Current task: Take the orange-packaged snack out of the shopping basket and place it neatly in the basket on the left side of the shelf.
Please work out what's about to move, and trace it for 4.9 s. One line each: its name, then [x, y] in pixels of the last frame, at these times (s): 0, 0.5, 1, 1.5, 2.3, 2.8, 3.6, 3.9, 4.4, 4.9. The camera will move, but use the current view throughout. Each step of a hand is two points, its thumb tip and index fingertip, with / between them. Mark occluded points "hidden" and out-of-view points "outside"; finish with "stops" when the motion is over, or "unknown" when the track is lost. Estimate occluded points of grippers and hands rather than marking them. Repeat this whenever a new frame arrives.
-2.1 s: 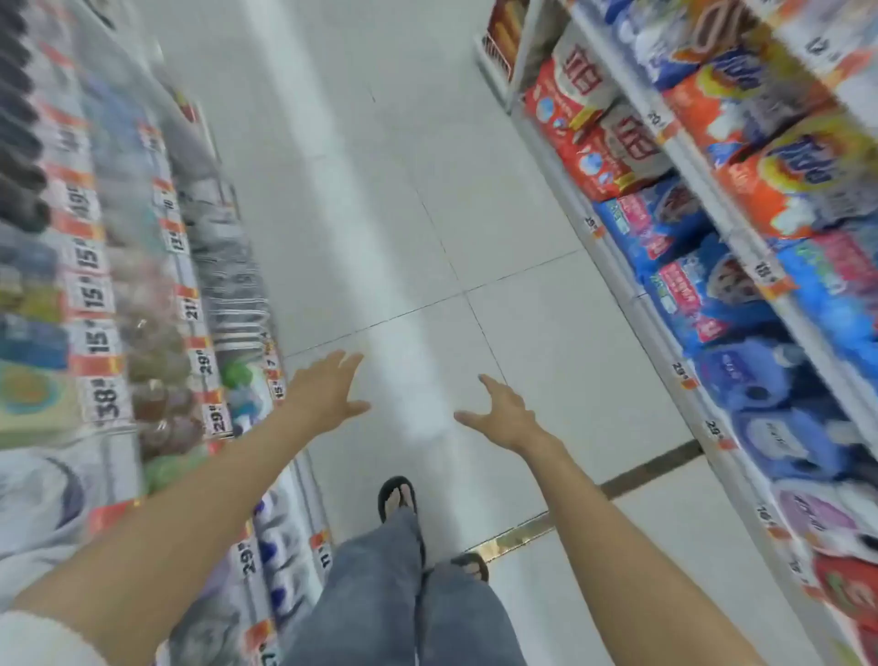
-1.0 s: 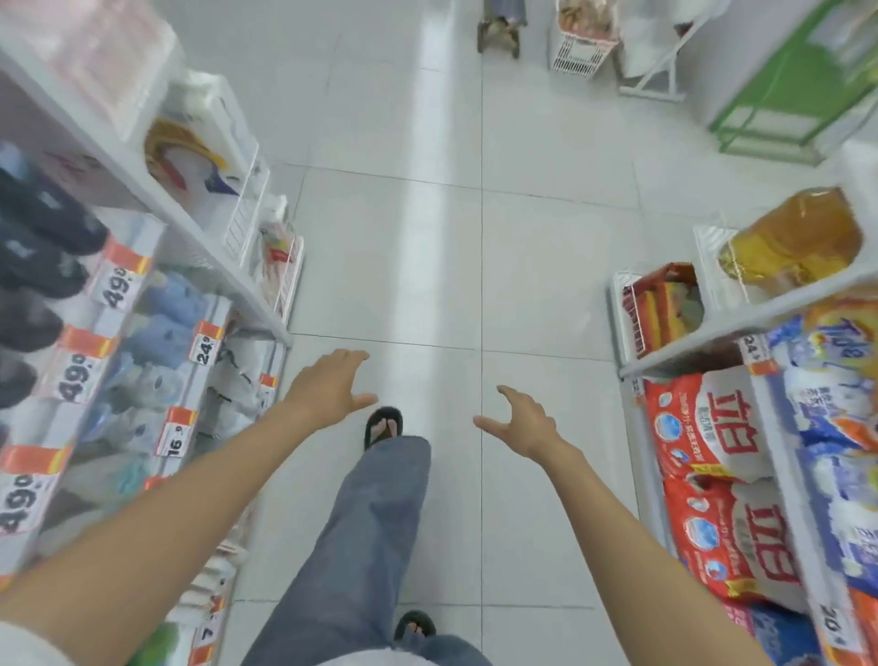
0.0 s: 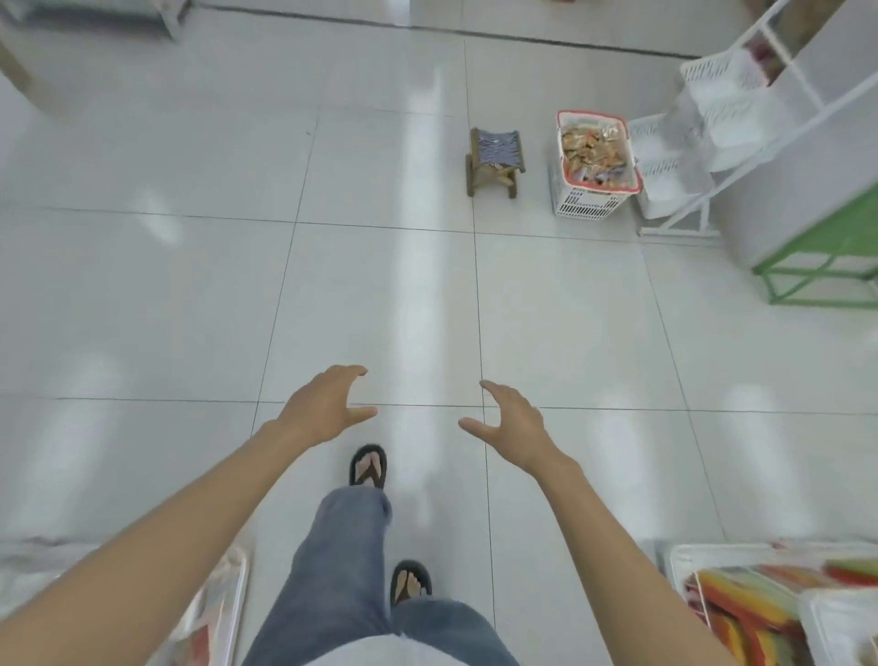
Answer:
bunch of orange-edged snack packets: hidden hidden hidden hidden hidden [612, 143] [620, 131] stops
left hand: [375, 408]/[363, 370] [428, 153]/[420, 141] [488, 25]/[484, 21] outside [624, 68]/[627, 73] [600, 134]/[609, 137] [612, 131]/[618, 134] [607, 131]/[614, 132] [615, 123]/[622, 124] [610, 122]/[621, 129]
right hand: [463, 420]/[482, 383] [484, 177]/[502, 173] [532, 61]/[547, 68] [573, 19]/[588, 33] [627, 93]/[638, 108] [596, 153]/[606, 153] [627, 118]/[619, 128] [614, 159]/[620, 168] [624, 134]/[619, 138] [615, 125]/[618, 128]

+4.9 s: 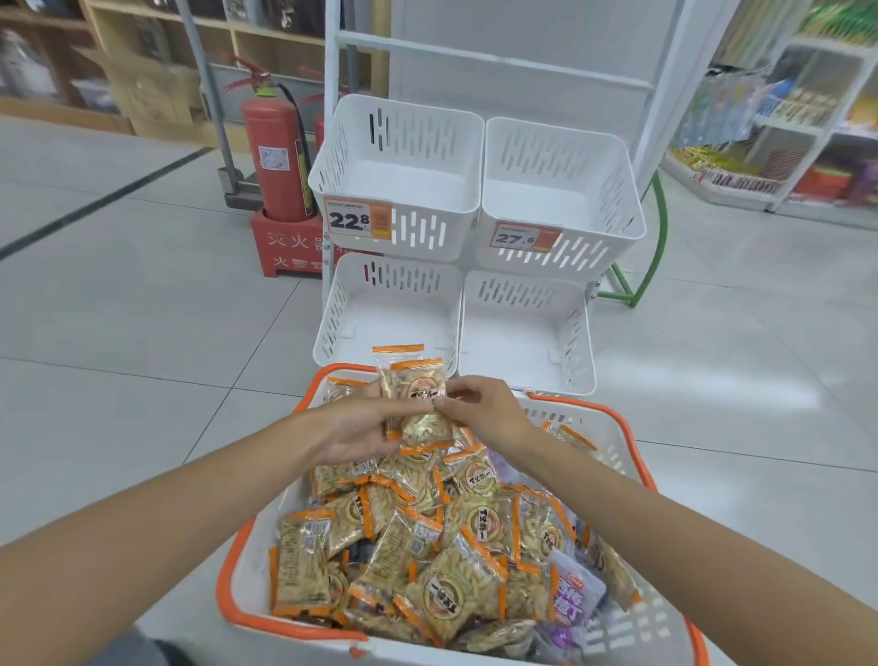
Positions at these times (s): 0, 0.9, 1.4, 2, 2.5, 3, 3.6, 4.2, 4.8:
bunch of orange-edged snack packets: [414, 398] [353, 397] [368, 392] [370, 156] [355, 193] [349, 199] hidden hidden hidden
left hand: [435, 418]/[410, 385] [363, 410]/[352, 375] [365, 366]/[378, 379] [390, 185]/[377, 160] [352, 187]/[350, 185] [340, 185]/[348, 183] [349, 196]/[350, 195] [381, 225]/[385, 219] [403, 424]/[409, 407]
right hand: [431, 402]/[433, 398] [409, 439]/[416, 445] [398, 370]/[405, 370] [374, 164]/[382, 139] [346, 173]/[350, 196] [347, 197]/[350, 193] [345, 197]/[348, 206] [405, 228]/[404, 216] [481, 434]/[490, 427]

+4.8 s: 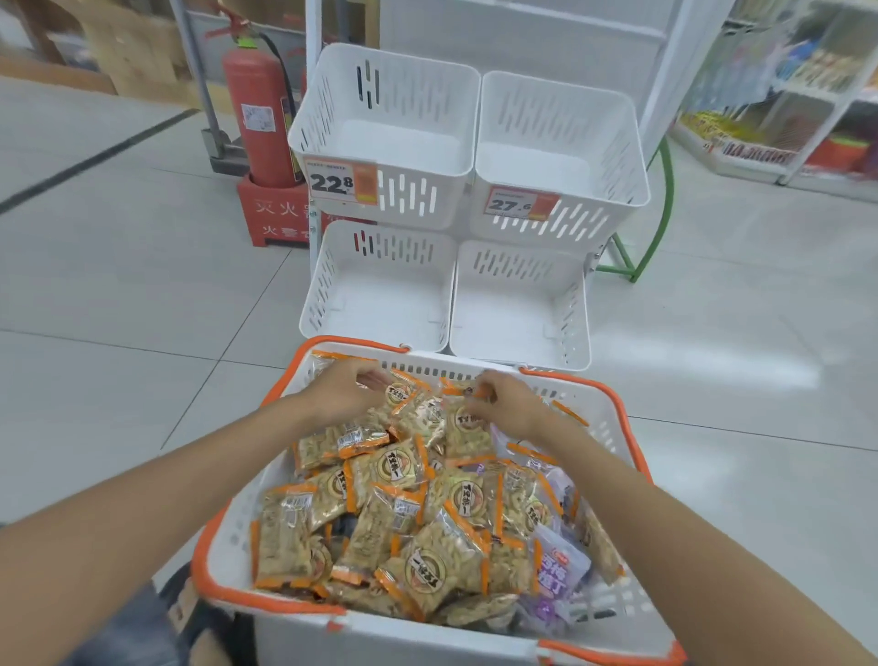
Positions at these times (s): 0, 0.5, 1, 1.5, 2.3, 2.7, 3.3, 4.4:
bunch of orange-edged snack packets: [394, 394] [365, 349] [391, 363] [351, 355] [378, 246] [365, 130] [334, 152] [340, 146]
left hand: [388, 398]/[395, 381] [373, 353]/[371, 355] [406, 386]/[393, 363] [358, 363]/[336, 338] [369, 252]/[390, 252] [378, 155]/[375, 128] [316, 130]/[297, 109] [373, 209]/[358, 199]
right hand: [469, 409]/[479, 402] [441, 360]/[451, 372] [399, 356]/[407, 350] [453, 391]/[452, 391] [369, 227]/[382, 200] [363, 133]/[357, 127] [331, 135]/[328, 142] [384, 197]/[386, 186]

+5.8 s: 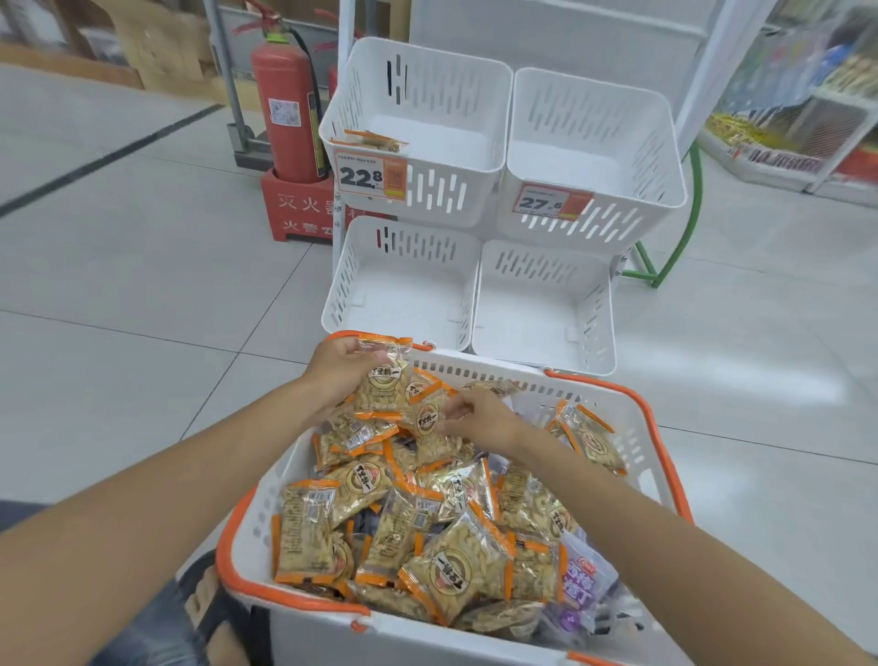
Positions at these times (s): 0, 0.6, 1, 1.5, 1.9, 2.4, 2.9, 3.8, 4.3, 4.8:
bunch of orange-edged snack packets: [383, 378] [407, 374] [438, 381] [421, 195] [425, 89] [372, 121] [367, 126] [373, 118] stops
bunch of orange-edged snack packets: hidden hidden hidden hidden hidden hidden hidden [444, 408] [449, 400] [463, 398]
left hand: [386, 356]/[380, 356] [424, 377]/[390, 346] [432, 361]/[433, 359] [413, 162]/[396, 166] [352, 100]/[335, 75] [353, 115]/[344, 87] [348, 110]/[343, 88] [417, 288]/[409, 281] [439, 394]/[422, 367] [468, 395]/[446, 371]
right hand: [437, 431]/[443, 426] [468, 478]/[480, 472] [443, 345]/[438, 340] [397, 216]/[397, 196] [410, 118]/[423, 89] [373, 113]/[365, 120] [361, 131]/[371, 124] [447, 308]/[445, 292] [455, 417]/[487, 412] [520, 431]/[549, 434]

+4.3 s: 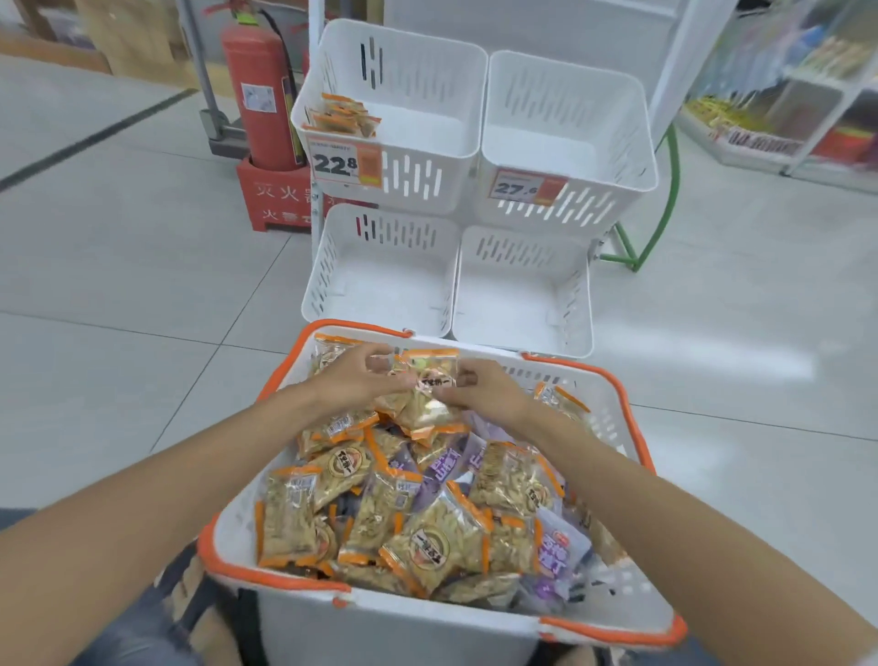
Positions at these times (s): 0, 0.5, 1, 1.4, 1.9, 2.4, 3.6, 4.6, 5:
bunch of orange-edged snack packets: [428, 386] [442, 383] [442, 381] [392, 359] [385, 359] [411, 324] [378, 50] [347, 87] [345, 87]
left hand: [417, 380]/[401, 354] [447, 380]/[426, 358] [453, 403]/[425, 360] [407, 367]/[391, 352] [388, 382]/[365, 333] [398, 316]/[390, 321] [360, 5]/[370, 40] [334, 97]/[326, 57] [333, 91]/[318, 56]
right hand: [435, 402]/[465, 396] [498, 414]/[525, 415] [472, 413]/[468, 371] [433, 474]/[432, 416] [456, 320]/[447, 328] [432, 344]/[426, 340] [372, 80]/[371, 70] [341, 90]/[364, 71] [338, 80]/[348, 75]

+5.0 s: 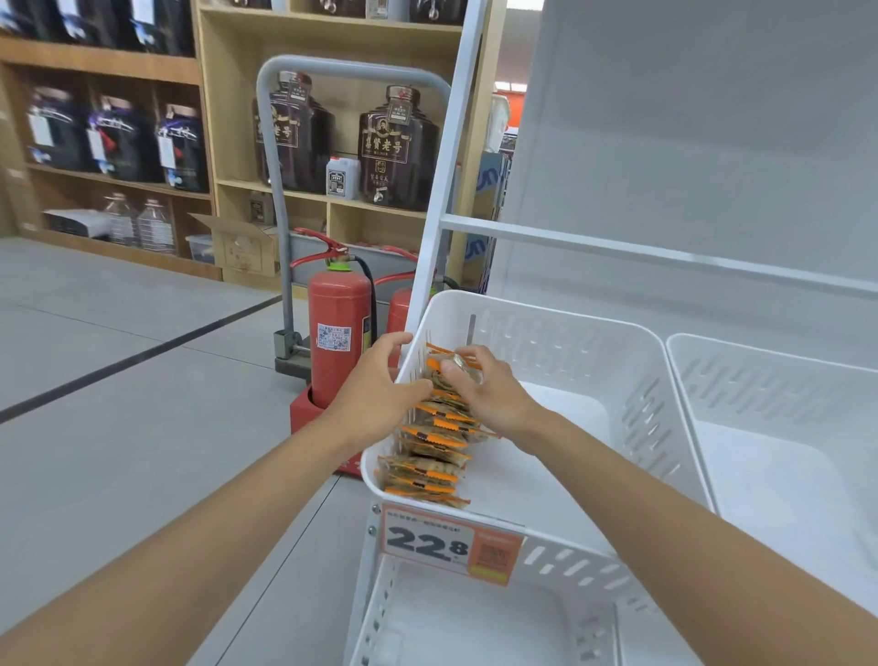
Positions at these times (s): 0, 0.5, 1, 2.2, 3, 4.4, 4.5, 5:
bunch of orange-edged snack packets: [449, 373] [440, 387] [461, 370] [454, 378] [468, 393] stops
left hand: [432, 380]/[416, 332] [419, 377]/[432, 361] [447, 374]/[448, 372] [416, 381]/[425, 351] [513, 624]/[512, 593] outside outside outside
right hand: [440, 362]/[451, 348] [433, 375]/[423, 368] [488, 343]/[475, 344] [452, 370]/[458, 345] [598, 648]/[567, 587] outside outside outside

